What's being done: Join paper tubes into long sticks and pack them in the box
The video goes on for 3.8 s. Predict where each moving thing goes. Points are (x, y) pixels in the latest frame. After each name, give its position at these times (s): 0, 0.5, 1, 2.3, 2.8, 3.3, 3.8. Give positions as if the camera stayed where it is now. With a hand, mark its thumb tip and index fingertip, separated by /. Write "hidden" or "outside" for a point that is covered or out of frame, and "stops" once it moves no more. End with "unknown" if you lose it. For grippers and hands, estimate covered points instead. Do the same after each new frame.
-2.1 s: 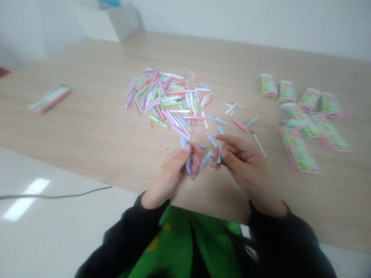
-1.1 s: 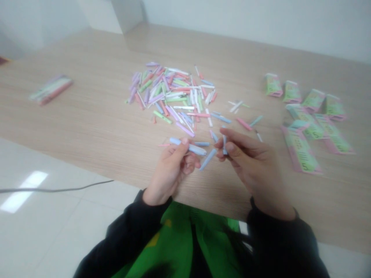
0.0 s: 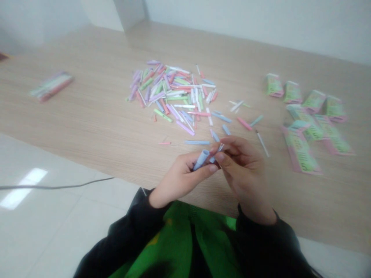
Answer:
blue pen barrel: (201, 161) (195, 158) (196, 159) (206, 158) (211, 161) (204, 160) (191, 147)
small blue pen clicker: (216, 154) (213, 156) (215, 164) (234, 158) (220, 153) hidden hidden
left hand: (220, 165)/(222, 168) (217, 165)/(203, 173) (223, 175)/(198, 176) (218, 164)/(227, 165) (217, 164)/(218, 180) (212, 146)/(217, 167) (196, 137)/(204, 153)
right hand: (217, 154)/(222, 142) (214, 161)/(212, 144) (215, 174)/(209, 155) (234, 157)/(233, 151) (220, 153)/(222, 148) (225, 149)/(222, 136) (232, 147)/(226, 142)

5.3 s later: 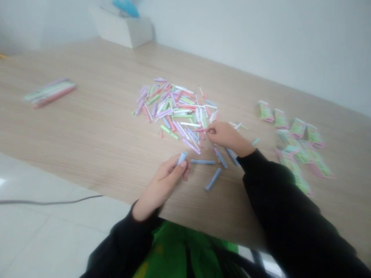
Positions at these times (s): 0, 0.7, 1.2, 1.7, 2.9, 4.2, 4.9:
blue pen barrel: (182, 160) (177, 158) (176, 157) (175, 158) (180, 156) (190, 178) (141, 169)
white pen refill: hidden hidden hidden hidden hidden (198, 166) (144, 153)
thin pink pen part: (200, 130) (223, 128) (227, 133) (228, 136) stops
left hand: (187, 159)/(187, 175) (181, 157)/(182, 173) (180, 157)/(180, 173) (181, 157)/(180, 173) (186, 156)/(186, 170) (188, 173)/(192, 183) (145, 157)/(147, 172)
right hand: (210, 133)/(206, 136) (223, 127)/(222, 129) (229, 130)/(229, 133) (214, 117)/(215, 117) (229, 110)/(222, 110) (197, 173)/(187, 182) (208, 133)/(200, 135)

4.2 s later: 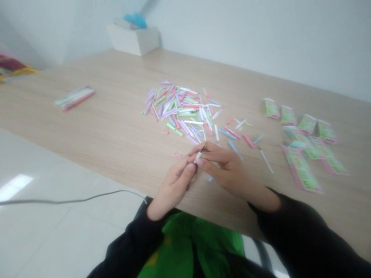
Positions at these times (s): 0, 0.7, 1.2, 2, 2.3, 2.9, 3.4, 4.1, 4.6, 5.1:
blue pen barrel: (192, 167) (149, 159) hidden hidden hidden hidden hidden hidden hidden hidden
white pen refill: (199, 155) (152, 145) (158, 148) (171, 153) (171, 152) (200, 164) (212, 171) (215, 172) (208, 170) (195, 168)
left hand: (190, 162)/(194, 172) (152, 149)/(154, 162) (158, 152)/(159, 166) (168, 157)/(164, 172) (169, 157)/(165, 172) (196, 167)/(189, 183) (209, 174)/(201, 190) (212, 175)/(203, 190) (206, 173)/(195, 189) (193, 171)/(187, 188)
right hand: (197, 160)/(189, 168) (211, 130)/(204, 132) (214, 135)/(210, 137) (215, 134)/(208, 135) (217, 137)/(212, 139) (228, 133)/(222, 126) (231, 157)/(229, 159) (242, 159)/(238, 148) (263, 156)/(262, 161) (274, 150)/(272, 144)

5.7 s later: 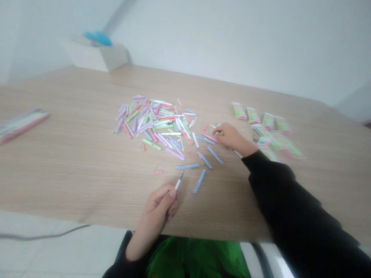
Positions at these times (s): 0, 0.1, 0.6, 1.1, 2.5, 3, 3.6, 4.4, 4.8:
blue pen barrel: hidden hidden hidden hidden hidden hidden hidden (196, 196) (204, 194)
white pen refill: (178, 184) (179, 185) (137, 177) (139, 186) (167, 183) (170, 183) (197, 185) hidden hidden
tapered blue pen front section: (205, 161) (205, 161) (205, 161) (205, 161) (205, 161) (204, 158) (233, 162) (216, 182) (219, 178)
left hand: (175, 187)/(171, 207) (176, 188)/(172, 209) (137, 181)/(139, 202) (133, 186)/(134, 208) (170, 184)/(166, 202) (170, 185)/(166, 205) (194, 189)/(184, 208) (207, 195)/(204, 204) (209, 196)/(209, 208)
right hand: (218, 135)/(212, 134) (223, 133)/(215, 133) (209, 123)/(201, 126) (204, 138)/(199, 141) (221, 155)/(212, 150) (208, 162)/(210, 165) (227, 164)/(227, 164) (212, 187)/(209, 188) (214, 186)/(212, 186)

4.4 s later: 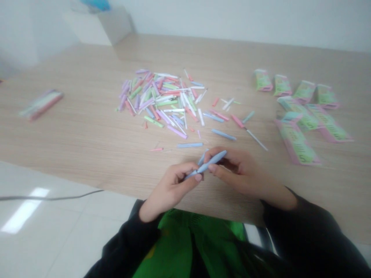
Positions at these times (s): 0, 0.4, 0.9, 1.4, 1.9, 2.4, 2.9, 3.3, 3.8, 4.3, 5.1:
blue pen barrel: (191, 175) (198, 173) (200, 168) (205, 164) (200, 160) (205, 155) (205, 161) (202, 165) (187, 162) (66, 118) (60, 123)
tapered blue pen front section: (212, 161) (217, 157) (222, 157) (222, 154) (222, 153) (225, 148) (226, 150) (227, 149) (211, 147) (76, 110) (74, 113)
blue pen barrel: (203, 158) (203, 158) (203, 158) (203, 158) (203, 158) (203, 158) (203, 158) (203, 158) (203, 158) (203, 158) (205, 172)
left hand: (203, 174)/(201, 183) (205, 175)/(205, 187) (202, 171)/(202, 179) (205, 168)/(202, 174) (209, 166)/(203, 166) (206, 160)/(201, 157) (202, 154)/(204, 178) (207, 161)/(209, 163) (193, 159)/(197, 161) (70, 122)/(78, 123) (97, 102)/(129, 129)
right hand: (208, 166)/(205, 168) (210, 166)/(208, 165) (211, 165)/(210, 166) (211, 162)/(210, 162) (209, 158)/(209, 158) (212, 154)/(213, 152) (212, 157)/(214, 155) (212, 157)/(216, 157) (201, 153)/(202, 150) (212, 168)/(206, 167) (201, 169)/(208, 179)

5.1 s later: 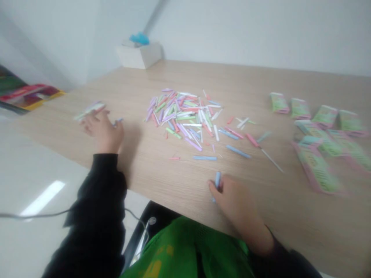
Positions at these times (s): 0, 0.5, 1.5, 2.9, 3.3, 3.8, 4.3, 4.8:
blue pen barrel: (217, 185) (208, 173) (186, 165) (188, 169) (188, 169) (189, 169) (178, 164) (174, 152)
small purple pen clicker: (213, 148) (213, 148) (213, 148) (206, 160) (206, 163) (205, 166) (200, 168) (211, 164)
left hand: (139, 116)/(157, 138) (218, 173)/(224, 172) (206, 165)/(211, 162) (203, 168)/(210, 165) (203, 169)/(209, 168) (203, 169)/(207, 172) (199, 164)/(195, 171) (181, 151)/(182, 153)
right hand: (214, 182)/(220, 193) (211, 181)/(206, 181) (202, 165)/(199, 171) (206, 155)/(204, 155) (206, 158)/(204, 156) (206, 162)/(202, 161) (200, 167)/(199, 168) (215, 163)/(209, 165)

